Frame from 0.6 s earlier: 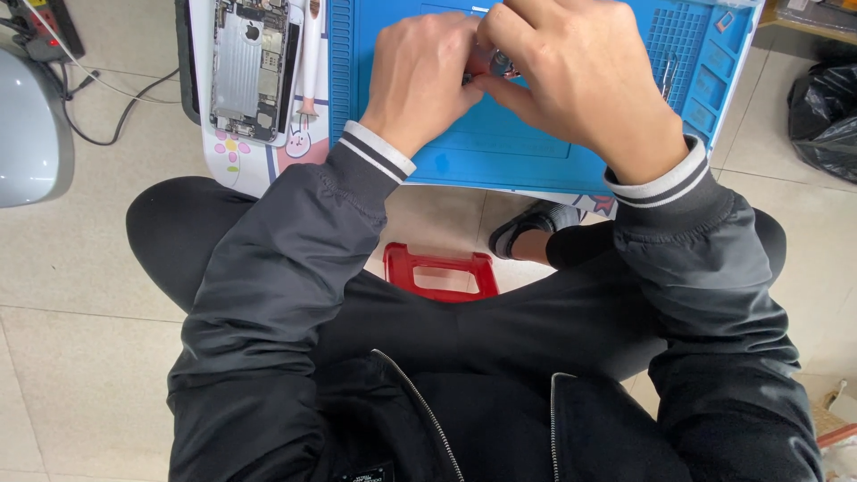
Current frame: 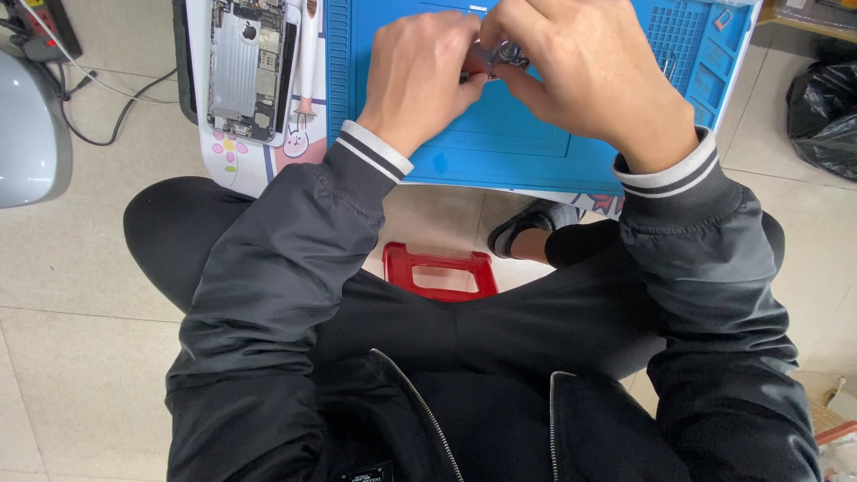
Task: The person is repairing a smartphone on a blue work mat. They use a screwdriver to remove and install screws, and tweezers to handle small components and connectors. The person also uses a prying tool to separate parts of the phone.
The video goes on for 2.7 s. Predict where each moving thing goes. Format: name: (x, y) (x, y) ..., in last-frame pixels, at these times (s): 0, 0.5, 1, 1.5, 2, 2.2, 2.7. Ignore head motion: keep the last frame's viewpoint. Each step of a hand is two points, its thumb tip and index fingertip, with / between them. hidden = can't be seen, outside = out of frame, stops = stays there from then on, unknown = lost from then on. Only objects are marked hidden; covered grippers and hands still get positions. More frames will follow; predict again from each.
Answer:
small silver screwdriver: (505, 55) (556, 77) (532, 99) (504, 112) (502, 117) (505, 110) (511, 104)
right hand: (501, 43)/(501, 45) (539, 82)/(552, 51) (537, 96)/(518, 96) (508, 105)/(496, 83) (526, 103)/(495, 86) (523, 107)/(493, 83) (508, 98)/(496, 85)

